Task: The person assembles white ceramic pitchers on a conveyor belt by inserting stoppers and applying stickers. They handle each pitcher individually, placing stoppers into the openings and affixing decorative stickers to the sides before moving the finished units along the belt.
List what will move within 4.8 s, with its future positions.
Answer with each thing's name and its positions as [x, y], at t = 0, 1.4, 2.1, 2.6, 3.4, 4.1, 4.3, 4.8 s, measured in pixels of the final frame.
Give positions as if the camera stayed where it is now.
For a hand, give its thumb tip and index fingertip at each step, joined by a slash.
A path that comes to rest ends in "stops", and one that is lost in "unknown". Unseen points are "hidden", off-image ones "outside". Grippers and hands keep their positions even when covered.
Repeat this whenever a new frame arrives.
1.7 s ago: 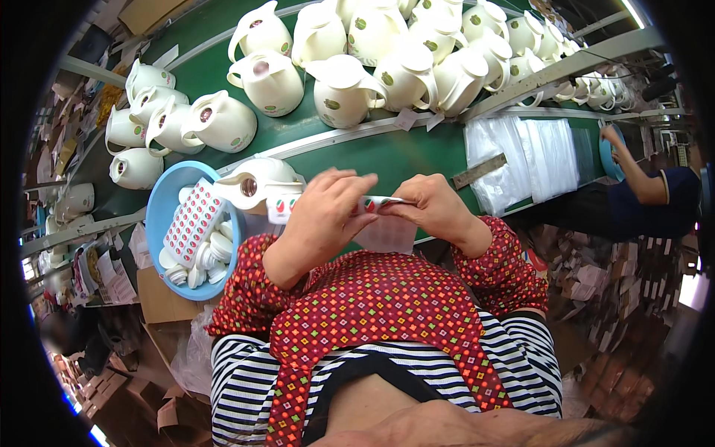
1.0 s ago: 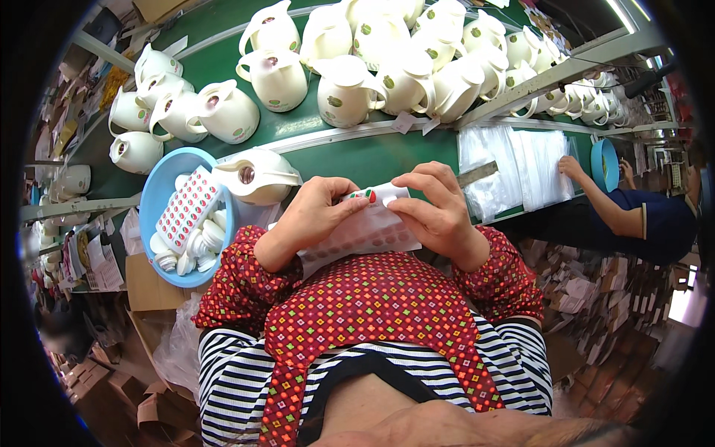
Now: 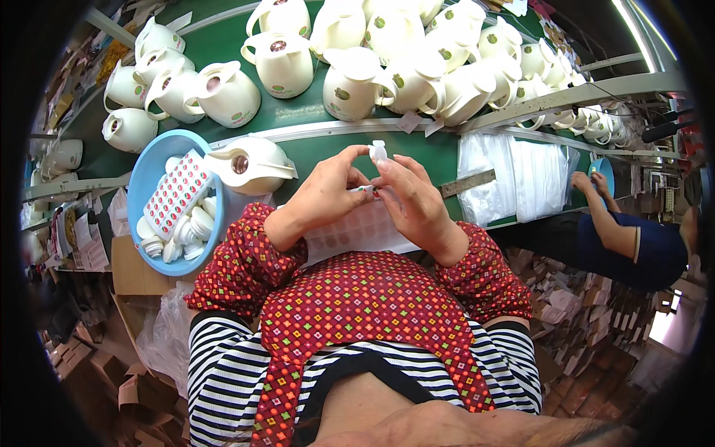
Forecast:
sticker sheet: [352, 229] [341, 185] stops
white pitcher: [353, 85] [352, 85] [369, 171] [362, 210] [357, 205] [361, 75] [346, 73] [346, 73]
white pitcher: [338, 28] [338, 28] [338, 28] [338, 28] [338, 28] [338, 28] [338, 28] [334, 12]
small red and green sticker: [377, 193] [459, 191] [461, 221] [384, 263] [369, 247] hidden hidden hidden
small red and green sticker: [379, 156] [477, 163] [477, 143] [409, 175] hidden hidden hidden hidden
small red and green sticker: [379, 145] [486, 161] [507, 124] [417, 157] [422, 148] [454, 164] [458, 163] [467, 158]
left hand: [367, 193]/[368, 154] [330, 91]/[336, 50] [350, 105]/[370, 101] [362, 145]/[375, 149] [353, 145]/[368, 149] [367, 88]/[368, 48] [346, 45]/[326, 7] outside
right hand: [383, 190]/[379, 164] [460, 197]/[487, 167] [466, 223]/[517, 136] [395, 262]/[422, 171] [368, 228]/[419, 159] [410, 221]/[457, 168] [415, 211]/[452, 163] [446, 194]/[452, 184]

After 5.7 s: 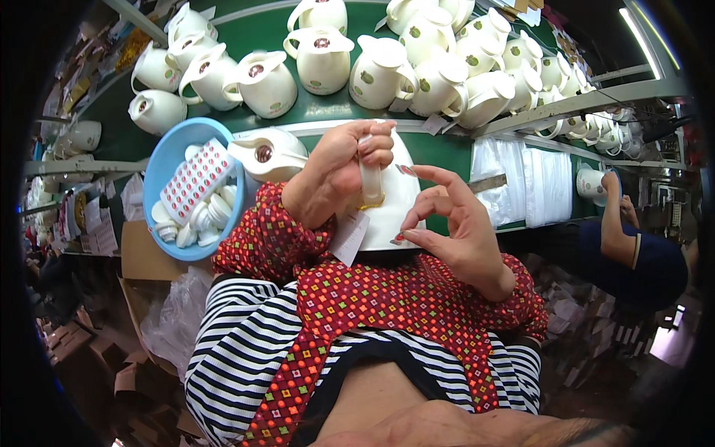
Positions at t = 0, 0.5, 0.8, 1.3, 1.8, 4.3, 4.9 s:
white pitcher: [383, 192] [383, 202] [381, 203] [390, 82] outside [372, 15] [372, 15]
white pitcher: [407, 12] [407, 12] [407, 12] [407, 12] [407, 12] [396, 180] [381, 203]
small red and green sticker: [399, 238] [376, 241] [376, 241] hidden hidden hidden hidden
small red and green sticker: [407, 170] [372, 165] [378, 158] [474, 139] [476, 162] [417, 220] [386, 236]
left hand: [380, 121]/[403, 121] [387, 128]/[403, 127] [388, 131]/[402, 129] [394, 63]/[420, 58] outside/[389, 14] [409, 101]/[421, 101] [400, 127]/[412, 128]
right hand: [407, 239]/[410, 172] [386, 245]/[378, 174] [382, 237]/[383, 170] [411, 227]/[473, 151] [441, 210]/[477, 168] [426, 223]/[428, 214] [387, 246]/[389, 231]

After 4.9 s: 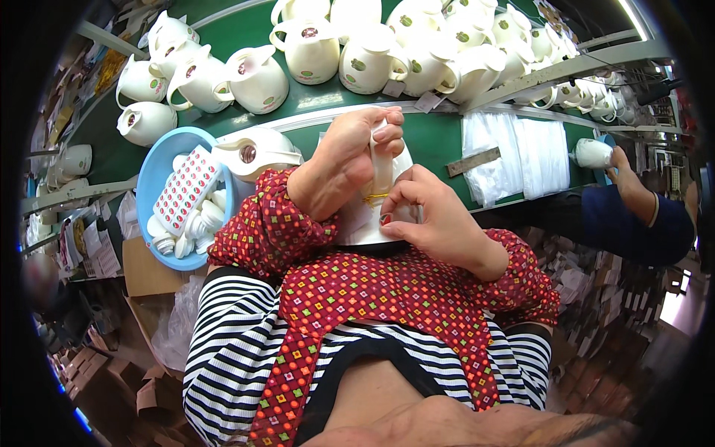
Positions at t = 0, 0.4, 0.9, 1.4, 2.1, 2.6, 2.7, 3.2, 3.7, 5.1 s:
sticker sheet: [371, 165] [371, 165] [371, 165] [371, 165] [371, 165] [336, 177] [342, 187] [331, 231] [315, 243] [220, 325]
white pitcher: [378, 188] [403, 170] outside outside hidden hidden hidden outside stops
left hand: [390, 110]/[402, 110] [399, 104]/[418, 105] outside outside [412, 31]/[402, 7] [304, 174]/[288, 163] [308, 189]/[303, 168] [320, 244]/[319, 194] [324, 246]/[301, 219] [234, 258]/[223, 258]
right hand: [387, 230]/[388, 215] [380, 222]/[423, 141] [420, 221]/[437, 192] [423, 214]/[425, 201] [375, 175]/[394, 160] [383, 185]/[385, 178] [391, 199]/[394, 187] [387, 227]/[389, 207] [348, 227]/[326, 201] [237, 247]/[229, 242]

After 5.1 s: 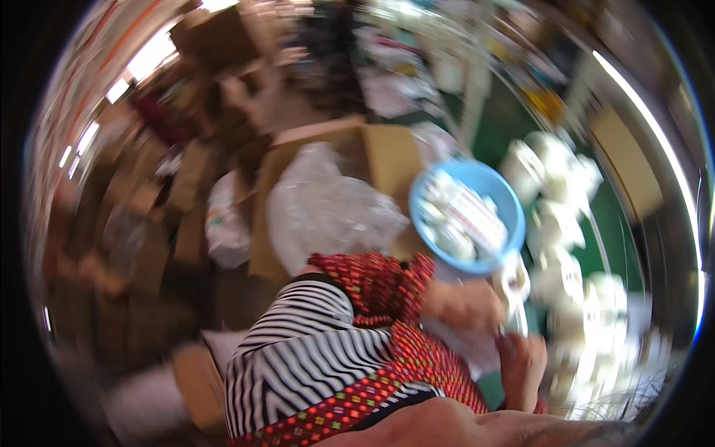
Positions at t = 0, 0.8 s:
sticker sheet: [469, 341] [477, 370]
left hand: [485, 331]/[480, 319] [497, 368]/[496, 363]
right hand: [503, 341]/[509, 337] [510, 390]/[518, 384]

